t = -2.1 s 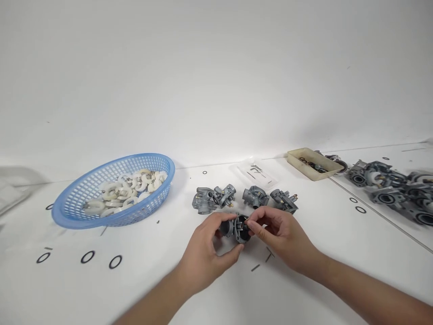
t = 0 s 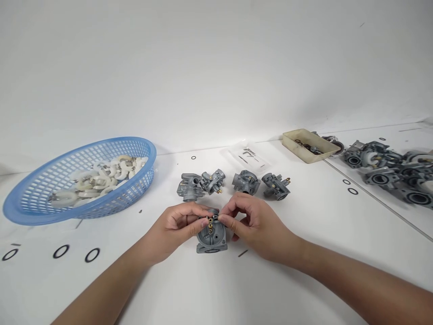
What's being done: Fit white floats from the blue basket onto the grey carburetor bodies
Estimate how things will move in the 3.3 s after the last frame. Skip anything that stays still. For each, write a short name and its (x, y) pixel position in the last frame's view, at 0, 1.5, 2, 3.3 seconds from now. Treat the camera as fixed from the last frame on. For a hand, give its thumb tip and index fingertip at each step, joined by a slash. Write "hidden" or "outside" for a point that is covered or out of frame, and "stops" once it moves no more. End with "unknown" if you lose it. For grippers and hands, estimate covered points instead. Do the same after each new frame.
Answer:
left hand: (208, 220)/(212, 217) (210, 224)/(215, 221) (209, 222)/(215, 219) (135, 172)/(136, 164)

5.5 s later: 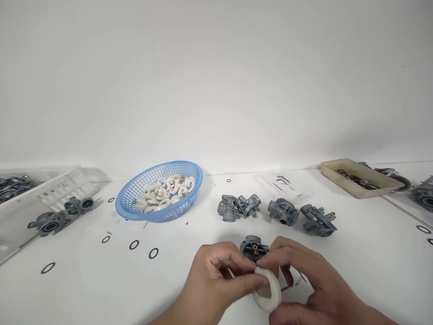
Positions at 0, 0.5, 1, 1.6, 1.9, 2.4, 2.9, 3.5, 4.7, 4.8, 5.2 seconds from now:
grey carburetor body: (254, 250) (254, 250) (254, 250) (254, 250) (254, 250) (254, 250) (255, 257) (253, 260) (259, 261) stops
white ring float: (268, 289) (276, 284) (276, 278) (267, 271) (266, 270) (264, 254) (264, 256) (259, 266) stops
left hand: (271, 283)/(251, 279) outside/(279, 271) (274, 307)/(274, 276) (262, 276)/(262, 254) (264, 278)/(262, 250) (255, 274)/(248, 231) (261, 279)/(254, 246) (266, 289)/(253, 256) (254, 282)/(259, 253) stops

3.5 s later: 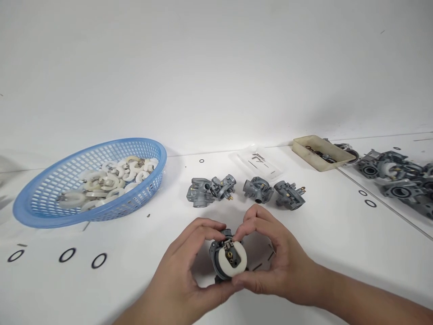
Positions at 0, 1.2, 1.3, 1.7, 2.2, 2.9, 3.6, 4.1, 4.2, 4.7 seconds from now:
grey carburetor body: (225, 257) (232, 259) (233, 259) (234, 258) (234, 264) stops
white ring float: (232, 257) (233, 258) (233, 257) (232, 258) (230, 261) (230, 264) (231, 266) (230, 264) (229, 262) (231, 267)
left hand: (239, 279)/(226, 245) (226, 275)/(232, 243) (224, 273)/(231, 242) (223, 274)/(231, 243) (221, 275)/(232, 247) (221, 280)/(230, 246) (223, 281)/(231, 249) (220, 281)/(227, 245) (220, 276)/(226, 246) (219, 280)/(229, 250)
right hand: (234, 285)/(236, 246) (229, 286)/(240, 244) (229, 288)/(241, 245) (228, 291)/(240, 246) (240, 240)/(243, 243) (239, 239)/(245, 247) (240, 243)/(247, 251) (237, 244)/(237, 250) (235, 241)/(239, 249) (235, 255)/(241, 253)

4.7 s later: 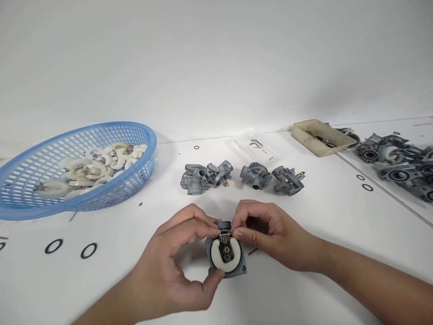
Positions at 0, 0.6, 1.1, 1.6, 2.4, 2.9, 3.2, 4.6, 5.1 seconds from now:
grey carburetor body: (226, 251) (226, 252) (226, 253) (227, 255) (228, 255) (228, 256) (227, 257) outside outside
white ring float: (226, 254) (226, 254) (226, 256) (226, 258) (228, 258) (227, 260) (228, 262) outside outside
left hand: (215, 266)/(225, 236) (217, 264)/(226, 236) (216, 269)/(225, 237) (220, 271)/(225, 238) (226, 274)/(223, 242) (224, 280)/(218, 236) (225, 288)/(220, 233) unknown
right hand: (230, 242)/(236, 239) (231, 236)/(234, 238) (230, 240)/(234, 239) (230, 242)/(234, 239) (233, 240)/(235, 239) (237, 244)/(233, 226) (245, 300)/(220, 220) outside outside

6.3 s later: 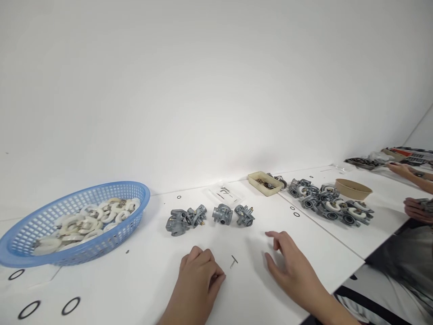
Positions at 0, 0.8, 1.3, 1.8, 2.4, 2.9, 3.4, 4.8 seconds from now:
grey carburetor body: (178, 222) (178, 222) (178, 222) (176, 229) (191, 265) (182, 248) (191, 252) (186, 271)
thin metal hinge pin: hidden hidden (231, 289) (233, 287) (216, 233) hidden hidden hidden
left hand: (217, 273)/(221, 283) (233, 290)/(233, 297) (206, 253)/(210, 237) (185, 235)/(181, 223) (189, 246)/(182, 265) (171, 235)/(189, 250) (193, 248)/(191, 238) (198, 273)/(191, 252)
right hand: (267, 252)/(266, 237) (232, 290)/(237, 292) (234, 285)/(239, 292) (236, 280)/(241, 290) (211, 230)/(210, 245) (199, 234)/(198, 249) (201, 236)/(200, 250) (201, 244)/(201, 254)

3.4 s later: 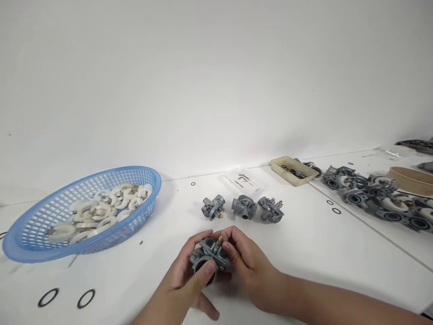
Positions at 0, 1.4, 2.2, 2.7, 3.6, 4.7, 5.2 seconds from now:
grey carburetor body: (210, 257) (204, 275) (207, 282) (211, 279) (212, 278) (210, 280) (205, 278)
left hand: (213, 256)/(209, 234) (218, 278)/(209, 248) (220, 300)/(210, 275) (219, 306)/(219, 263) (220, 306)/(218, 264) (220, 310)/(213, 266) (217, 309)/(201, 262)
right hand: (222, 240)/(220, 252) (222, 249)/(222, 259) (222, 260)/(223, 268) (225, 253)/(226, 261) (222, 255)/(226, 261) (216, 267)/(214, 260) (213, 306)/(204, 259)

